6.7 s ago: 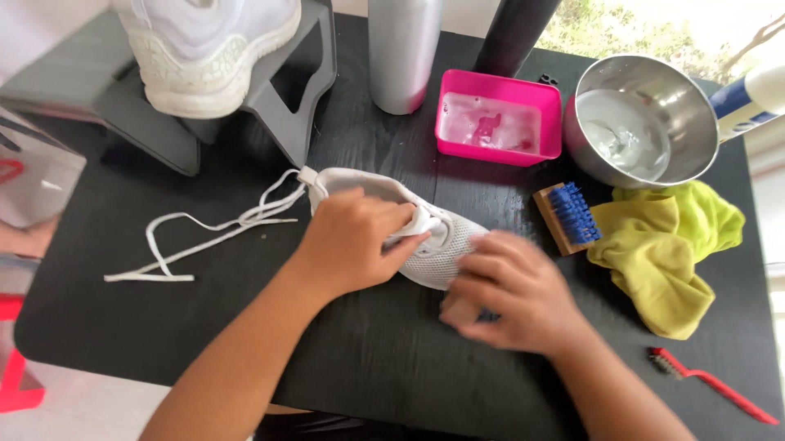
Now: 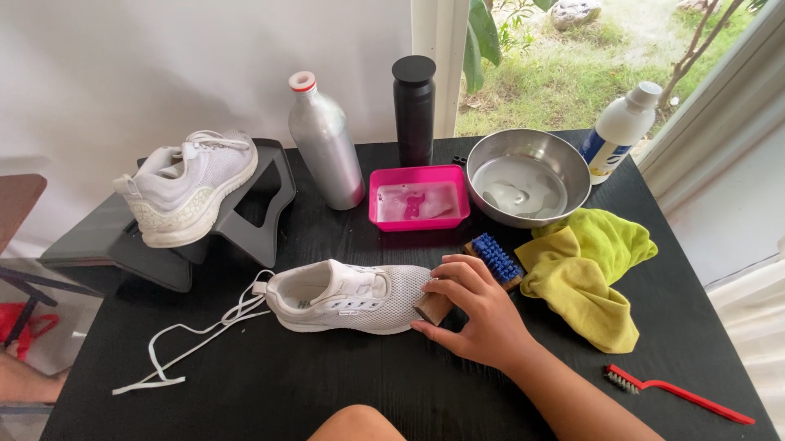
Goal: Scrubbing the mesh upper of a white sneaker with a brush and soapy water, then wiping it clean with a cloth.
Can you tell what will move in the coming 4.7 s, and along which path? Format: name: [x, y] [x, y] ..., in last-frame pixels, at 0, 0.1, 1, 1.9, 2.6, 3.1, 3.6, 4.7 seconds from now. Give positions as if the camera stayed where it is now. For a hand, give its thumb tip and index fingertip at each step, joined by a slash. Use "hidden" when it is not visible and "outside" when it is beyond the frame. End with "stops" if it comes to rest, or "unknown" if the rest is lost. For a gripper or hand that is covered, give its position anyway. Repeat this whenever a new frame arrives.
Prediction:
wooden brush with dark bristles: [442, 303] [440, 302] [438, 300] [414, 340] [417, 342] [434, 315] [436, 295] [409, 316]
right hand: [412, 327]/[424, 289] [412, 326]/[423, 288] [416, 319]/[421, 288] [395, 363]/[398, 323] [400, 350]/[406, 318] [410, 332]/[414, 300] [413, 313]/[419, 285] [393, 332]/[397, 304]

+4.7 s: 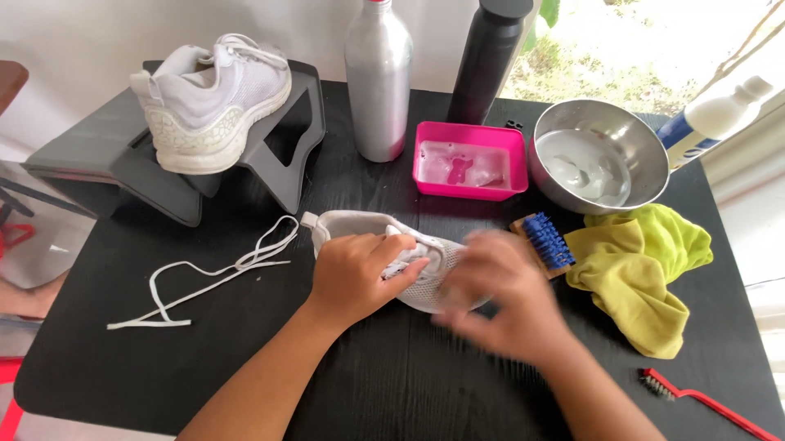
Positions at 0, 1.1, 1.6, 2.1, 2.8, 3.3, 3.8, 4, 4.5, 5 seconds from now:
wooden brush with dark bristles: [464, 294] [476, 320] [517, 276] [471, 319] [471, 317] [498, 271] [480, 271] [472, 271] [480, 292] [488, 314]
left hand: [422, 259]/[409, 244] [423, 261]/[409, 247] [421, 258]/[405, 249] [422, 260]/[407, 246] [423, 264]/[409, 246] [419, 261]/[413, 247] [412, 255]/[412, 249] [411, 255]/[413, 249] [401, 252]/[403, 254] [396, 256]/[398, 254]
right hand: [443, 308]/[451, 278] [457, 335]/[452, 308] [483, 294]/[488, 272] [452, 328]/[457, 300] [451, 330]/[456, 297] [466, 291]/[476, 263] [436, 301]/[449, 268] [443, 289]/[453, 264] [465, 313]/[461, 294] [467, 331]/[458, 299]

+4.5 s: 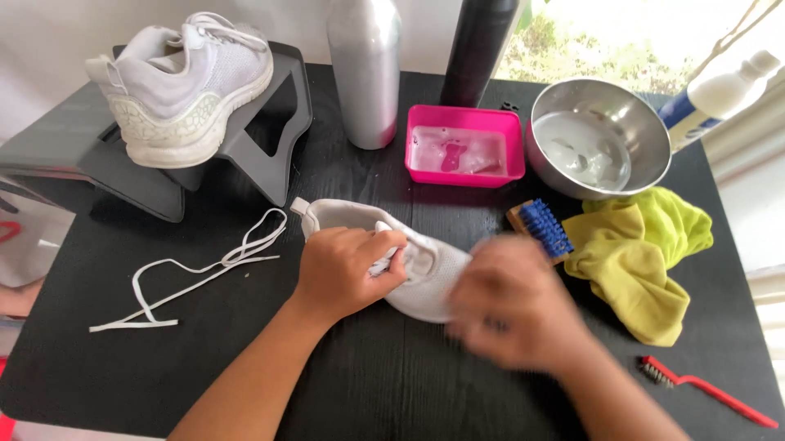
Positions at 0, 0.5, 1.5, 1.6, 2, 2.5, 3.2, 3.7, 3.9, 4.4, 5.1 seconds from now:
unlaced white mesh sneaker: [390, 257] [387, 257] [387, 253] [387, 254] [381, 254] [382, 255] [368, 268] [393, 252] [397, 259] [405, 259] [399, 262]
wooden brush with dark bristles: [475, 286] [484, 309] [490, 273] [490, 269] [474, 273] [454, 277] [567, 236] [538, 245] [462, 309] [484, 258] [494, 270]
left hand: [392, 246]/[395, 248] [388, 250]/[389, 248] [391, 249]/[396, 243] [392, 249]/[395, 243] [392, 249]/[395, 246] [392, 248]/[391, 250] [354, 214]/[363, 213] [395, 235]/[415, 224] [415, 262]/[428, 249] [417, 255]/[411, 254] [416, 257]/[402, 259]
right hand: [460, 309]/[455, 289] [462, 328]/[453, 294] [450, 329]/[454, 315] [456, 295]/[464, 276] [427, 299]/[431, 278] [428, 293]/[432, 282] [615, 235]/[578, 208] [532, 268]/[541, 234] [447, 328]/[449, 293] [452, 282]/[464, 259] [458, 337]/[461, 319]

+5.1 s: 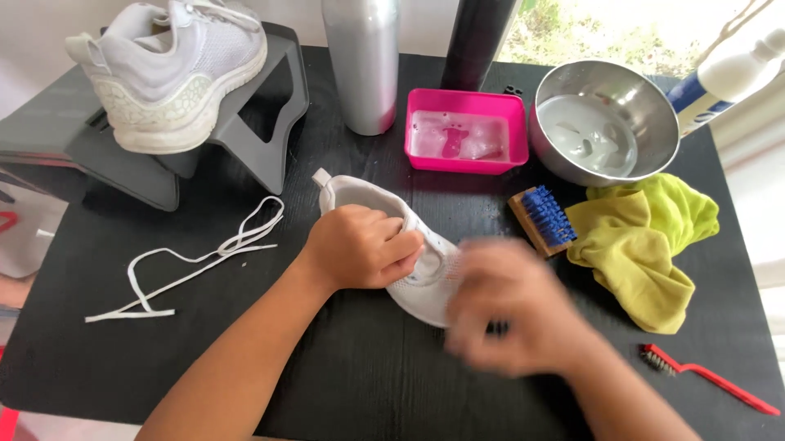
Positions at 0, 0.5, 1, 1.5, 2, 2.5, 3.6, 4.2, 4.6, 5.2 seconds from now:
unlaced white mesh sneaker: [400, 250] [395, 243] [396, 239] [394, 236] [394, 238] [390, 256] [407, 310] [412, 306] [410, 308] [412, 321]
wooden brush with dark bristles: [497, 257] [504, 266] [468, 324] [493, 290] [519, 255] [545, 221] hidden [489, 217] [455, 262] [471, 252]
left hand: [417, 245]/[403, 246] [401, 229]/[386, 238] [407, 232]/[393, 233] [405, 235]/[393, 235] [404, 234]/[397, 230] [454, 292]/[410, 241] [385, 310]/[425, 260] [382, 315]/[409, 281] [384, 314]/[419, 284] [384, 321]/[426, 285]
right hand: [460, 326]/[463, 307] [473, 284]/[474, 271] [453, 346]/[453, 338] [438, 284]/[448, 277] [433, 274]/[436, 260] [567, 224]/[532, 208] [468, 242]/[450, 215] [480, 238]/[466, 201] [473, 267]/[447, 236] [476, 262]/[455, 225]

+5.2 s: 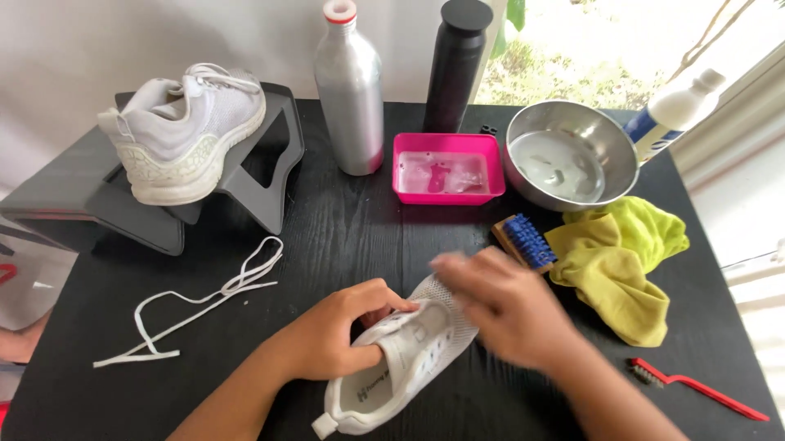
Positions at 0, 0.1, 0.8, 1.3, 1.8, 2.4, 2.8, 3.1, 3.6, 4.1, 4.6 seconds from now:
wooden brush with dark bristles: [458, 280] [460, 278] [488, 267] [486, 266] [471, 268] [463, 272] [498, 252] [477, 257] [481, 273] [478, 257] hidden
right hand: [463, 288]/[442, 255] [456, 290]/[435, 255] [480, 281]/[462, 241] [480, 283]/[465, 241] [469, 279]/[451, 244] [468, 286]/[449, 251] [485, 262]/[474, 228] [476, 272]/[460, 239] [476, 278]/[459, 247] [475, 270]/[457, 241] [478, 279]/[462, 253]

